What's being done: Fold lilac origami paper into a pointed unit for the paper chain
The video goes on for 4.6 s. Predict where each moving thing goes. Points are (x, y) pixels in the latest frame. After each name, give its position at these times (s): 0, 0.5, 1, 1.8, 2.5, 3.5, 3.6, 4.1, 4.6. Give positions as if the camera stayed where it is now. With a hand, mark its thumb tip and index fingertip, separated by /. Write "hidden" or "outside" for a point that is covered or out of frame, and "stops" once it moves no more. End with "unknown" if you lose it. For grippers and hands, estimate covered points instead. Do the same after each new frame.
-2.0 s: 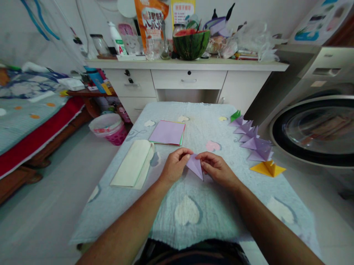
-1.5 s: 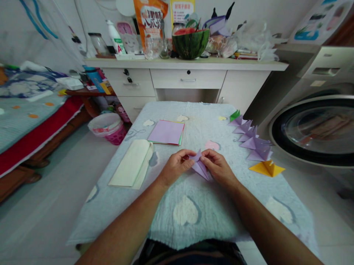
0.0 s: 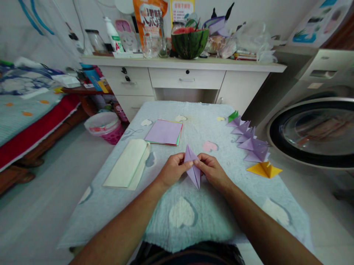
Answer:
folded lilac origami paper: (192, 166) (192, 165) (193, 165) (189, 156) (194, 164) (193, 166) (193, 167) (193, 166) (193, 172)
left hand: (195, 162)/(195, 160) (192, 157)/(192, 163) (188, 158)/(185, 151) (191, 159)/(192, 157) (193, 159)/(192, 160) (193, 159)/(191, 163) (192, 159)/(190, 164) (192, 159)/(188, 150) (190, 166)/(195, 161)
right hand: (194, 161)/(196, 166) (195, 161)/(196, 165) (195, 161)/(197, 164) (195, 163)/(191, 161) (198, 162)/(200, 159) (194, 162)/(197, 166) (194, 162)/(197, 166) (196, 161)/(200, 162) (197, 166)/(195, 166)

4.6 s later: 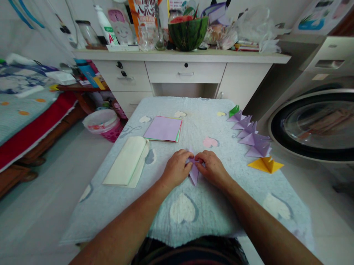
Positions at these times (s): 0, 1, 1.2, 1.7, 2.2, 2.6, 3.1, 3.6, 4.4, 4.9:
left hand: (190, 163)/(195, 158) (189, 170)/(193, 164) (189, 163)/(189, 163) (187, 160)/(190, 158) (192, 163)/(193, 160) (192, 164)/(194, 165) (188, 164)/(189, 162) (185, 163)/(189, 163) (187, 164)/(187, 148) (192, 160)/(185, 146)
right hand: (197, 163)/(195, 162) (197, 164)/(194, 165) (197, 160)/(195, 163) (198, 160)/(196, 161) (199, 161)/(196, 160) (196, 160)/(195, 160) (194, 162)/(196, 158) (200, 161)/(198, 157) (196, 166)/(196, 161) (196, 156)/(197, 154)

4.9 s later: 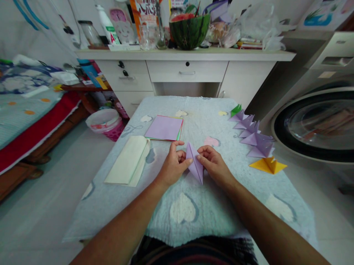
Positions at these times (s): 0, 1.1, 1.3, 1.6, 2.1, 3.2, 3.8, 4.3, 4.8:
folded lilac origami paper: (195, 163) (197, 155) stops
left hand: (192, 160)/(186, 146) (190, 157)/(191, 159) (193, 160)/(193, 158) (195, 163)/(195, 157) (197, 164)/(196, 158) (196, 160)/(197, 160) (195, 160)/(197, 160) stops
right hand: (197, 156)/(198, 153) (201, 156)/(203, 155) (200, 154)/(202, 154) (199, 155)/(204, 151) (200, 154)/(203, 152) (199, 157)/(199, 158) (193, 166)/(198, 157) (199, 159)/(197, 159) (197, 160)/(197, 159)

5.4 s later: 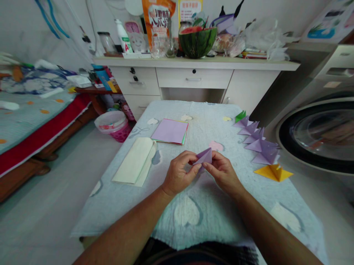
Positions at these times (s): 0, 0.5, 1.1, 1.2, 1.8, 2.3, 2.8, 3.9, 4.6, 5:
folded lilac origami paper: (204, 158) (204, 161) (201, 160) (200, 161) (197, 161) (201, 168) (198, 158) (197, 170) stops
left hand: (199, 165)/(199, 164) (201, 164)/(198, 160) (201, 161)/(196, 167) (200, 161)/(194, 167) (200, 161)/(196, 164) (202, 170)/(199, 171) (195, 161)/(190, 158) (201, 166)/(199, 161) (197, 169)/(196, 165) (197, 171)/(197, 171)
right hand: (203, 165)/(203, 161) (203, 163)/(201, 161) (202, 164)/(200, 166) (203, 163)/(203, 167) (203, 161)/(206, 167) (203, 164)/(203, 162) (211, 156)/(213, 158) (199, 163)/(202, 165) (201, 165)/(201, 161) (204, 167)/(195, 163)

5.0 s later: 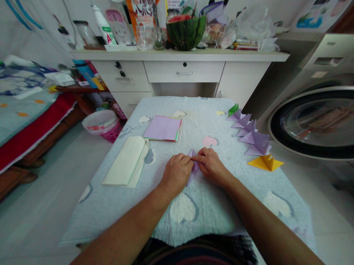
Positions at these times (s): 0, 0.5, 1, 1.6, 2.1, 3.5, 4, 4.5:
folded lilac origami paper: (194, 165) (194, 162) (194, 159) (193, 157) (194, 159) (194, 159) (192, 161) (190, 168)
left hand: (192, 167)/(192, 167) (191, 168)/(193, 166) (191, 168)/(194, 165) (190, 169)/(193, 168) (190, 169)/(193, 166) (192, 178)/(194, 167) (188, 179)/(192, 172) (182, 173)/(190, 170)
right hand: (199, 163)/(189, 159) (200, 162)/(190, 158) (199, 161)/(191, 156) (198, 160)/(193, 151) (196, 161)/(190, 155) (199, 158)/(194, 147) (196, 161)/(192, 146) (199, 171)/(193, 168)

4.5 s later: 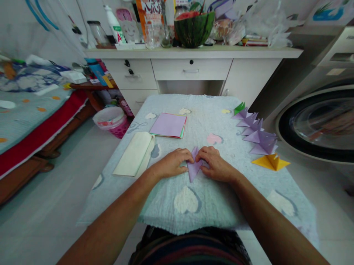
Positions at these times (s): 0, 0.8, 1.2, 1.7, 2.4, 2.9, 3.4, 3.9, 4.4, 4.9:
left hand: (186, 168)/(194, 166) (190, 158)/(189, 159) (191, 156)/(189, 158) (191, 157)/(188, 156) (188, 158)/(197, 152) (188, 159)/(195, 155) (192, 165)/(195, 163) (193, 166)/(194, 164) (192, 166)/(195, 163) (192, 163)/(194, 163)
right hand: (202, 167)/(197, 163) (197, 157)/(199, 159) (198, 156)/(200, 159) (198, 157)/(197, 157) (196, 159)/(201, 152) (200, 160)/(198, 148) (198, 161)/(191, 153) (197, 160)/(192, 151) (197, 156)/(195, 145) (198, 157)/(201, 154)

